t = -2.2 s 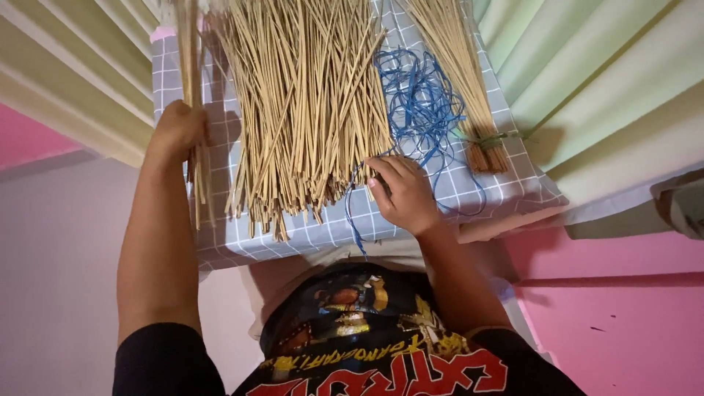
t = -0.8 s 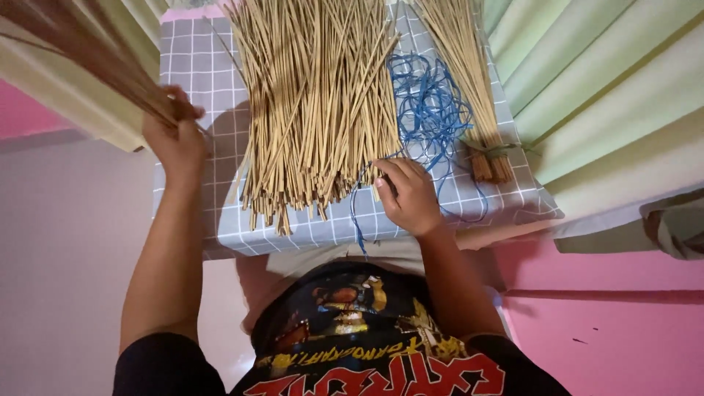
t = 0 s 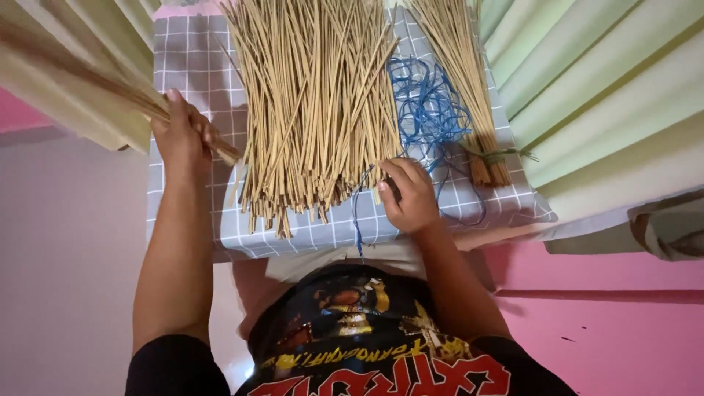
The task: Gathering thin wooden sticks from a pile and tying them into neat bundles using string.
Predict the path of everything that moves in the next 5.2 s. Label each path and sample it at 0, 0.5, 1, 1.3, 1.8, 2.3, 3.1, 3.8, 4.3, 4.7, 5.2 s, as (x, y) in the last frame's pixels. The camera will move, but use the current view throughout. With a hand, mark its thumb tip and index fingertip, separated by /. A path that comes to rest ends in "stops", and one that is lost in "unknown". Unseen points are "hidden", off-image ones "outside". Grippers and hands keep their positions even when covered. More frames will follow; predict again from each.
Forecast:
handful of thin wooden sticks: (104, 82) (122, 75) (114, 99) (124, 126) (183, 162) (171, 131) (167, 135) (155, 176) (298, 104) (272, 107) (294, 101)
left hand: (165, 89)/(189, 118) (151, 98)/(180, 114) (177, 101)/(202, 114) (213, 115)/(239, 124) (316, 185)/(330, 198) (271, 192)/(289, 208) (282, 194)/(301, 206) (296, 206)/(289, 229) (330, 204)/(339, 196) (314, 196)/(324, 195) (320, 186)/(320, 186)
right hand: (381, 182)/(378, 164) (388, 183)/(385, 165) (387, 179)/(384, 160) (390, 179)/(389, 162) (378, 224)/(366, 172) (324, 260)/(318, 262) (330, 241)/(328, 223) (311, 246)/(317, 216) (333, 217)/(314, 233) (335, 227)/(331, 255) (321, 228)/(324, 220)

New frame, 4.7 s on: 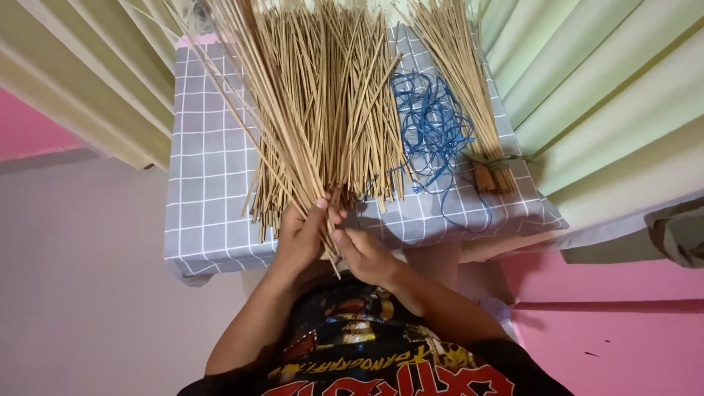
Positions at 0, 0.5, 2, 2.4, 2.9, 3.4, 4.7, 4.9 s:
handful of thin wooden sticks: (280, 116) (301, 109) (302, 78) (299, 77) (307, 81) (300, 82) (315, 79) (312, 77)
left hand: (321, 200)/(331, 198) (327, 190)/(327, 190) (313, 117)/(307, 116) (310, 112)/(309, 116) (322, 128)/(319, 122) (308, 121)/(307, 117) (313, 118)/(309, 131) (307, 111)/(309, 131)
right hand: (342, 230)/(338, 257) (328, 231)/(331, 223) (321, 133)/(330, 127) (325, 133)/(327, 126) (324, 141)/(324, 135) (338, 122)/(344, 93) (341, 99)/(335, 106) (364, 93)/(354, 103)

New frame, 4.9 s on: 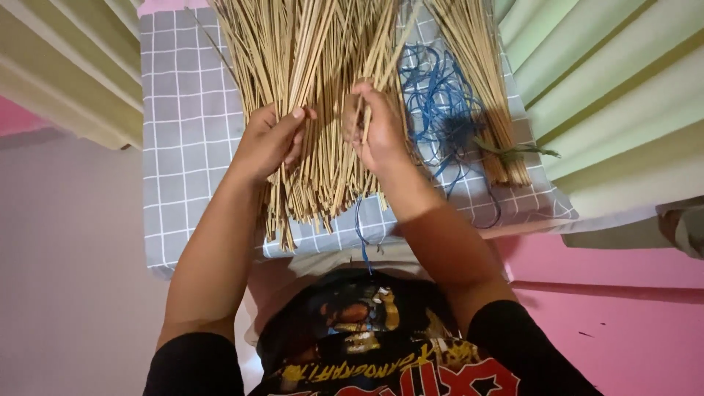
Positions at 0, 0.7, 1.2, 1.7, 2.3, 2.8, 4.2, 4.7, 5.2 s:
handful of thin wooden sticks: (305, 66) (324, 46) (314, 16) outside (315, 10) (314, 16) (315, 45) (323, 52) (315, 46)
left hand: (299, 106)/(303, 128) (318, 123)/(316, 125) (309, 110)/(309, 116) (314, 105)/(312, 111) (310, 101)/(311, 111) (309, 103)/(314, 120) (320, 128)/(328, 142) (324, 139)/(326, 159) (319, 136)/(325, 157)
right hand: (363, 83)/(352, 94) (323, 103)/(326, 105) (342, 83)/(331, 101) (330, 78)/(327, 85) (349, 71)/(342, 89) (354, 74)/(340, 92) (351, 96)/(340, 119) (334, 113)/(333, 110) (362, 97)/(352, 123)

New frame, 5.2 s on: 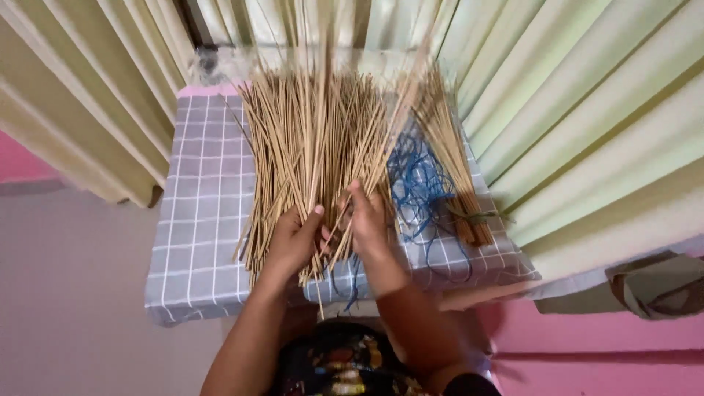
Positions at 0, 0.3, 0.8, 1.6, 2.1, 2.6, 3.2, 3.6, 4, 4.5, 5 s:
handful of thin wooden sticks: (319, 137) (323, 149) (324, 164) (320, 161) (328, 159) (334, 165) (325, 163) (322, 164) (327, 165) (330, 166) (341, 171)
left hand: (317, 208)/(321, 227) (317, 212)/(325, 232) (321, 215)/(326, 229) (319, 214)/(322, 229) (324, 218)/(326, 230) (332, 225)/(328, 238) (327, 222)/(321, 238) (324, 220)/(317, 237) (327, 221)/(322, 240) (330, 224)/(325, 238) (334, 228)/(332, 238)
right hand: (356, 178)/(346, 198) (351, 179)/(345, 206) (327, 199)/(323, 208) (356, 187)/(343, 191) (342, 196)/(336, 203) (339, 197)/(333, 204) (338, 197)/(335, 203) (355, 193)/(344, 207) (354, 192)/(341, 201) (353, 194)/(343, 203) (347, 197)/(345, 203)

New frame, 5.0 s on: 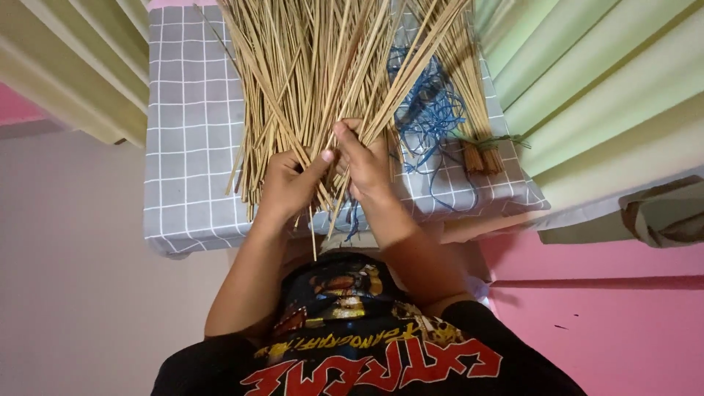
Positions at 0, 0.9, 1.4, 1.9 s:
left hand: (329, 159)/(327, 170) (328, 159)/(324, 181) (330, 154)/(323, 184) (320, 154)/(328, 162)
right hand: (343, 125)/(341, 133) (350, 124)/(347, 129) (362, 116)/(354, 111) (353, 123)/(355, 151)

